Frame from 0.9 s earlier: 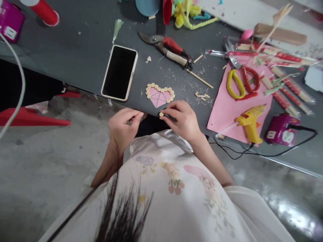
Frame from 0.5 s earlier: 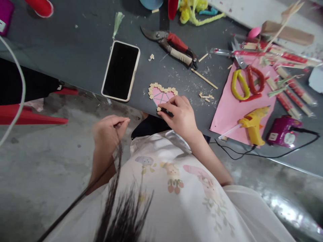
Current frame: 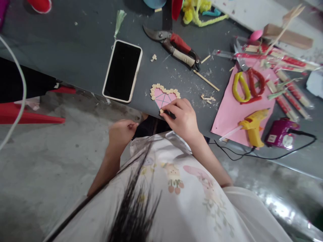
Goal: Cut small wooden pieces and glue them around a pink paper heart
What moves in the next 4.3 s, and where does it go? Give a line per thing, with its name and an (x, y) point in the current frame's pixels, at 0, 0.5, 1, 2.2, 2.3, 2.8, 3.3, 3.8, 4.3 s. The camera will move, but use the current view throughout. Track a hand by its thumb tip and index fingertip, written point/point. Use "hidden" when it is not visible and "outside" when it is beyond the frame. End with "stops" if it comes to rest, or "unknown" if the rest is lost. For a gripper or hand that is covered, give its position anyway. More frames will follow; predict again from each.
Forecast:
small flower-shaped cluster of wooden pieces: (161, 111) (160, 111) (161, 110) (173, 79) stops
left hand: (136, 124)/(135, 126) (136, 126)/(136, 124) (150, 127)/(151, 125) (162, 110)/(165, 109) (163, 110)/(166, 109) (176, 124)/(170, 125) (151, 94)/(147, 82) (135, 75)/(106, 33) (131, 72)/(106, 38)
right hand: (163, 112)/(161, 111) (161, 111)/(160, 110) (163, 111)/(161, 109) (175, 82)/(173, 78) (179, 80)/(177, 77) (194, 97)/(193, 99) (192, 103)/(183, 102) (180, 100)/(173, 101) (172, 99)/(166, 102)

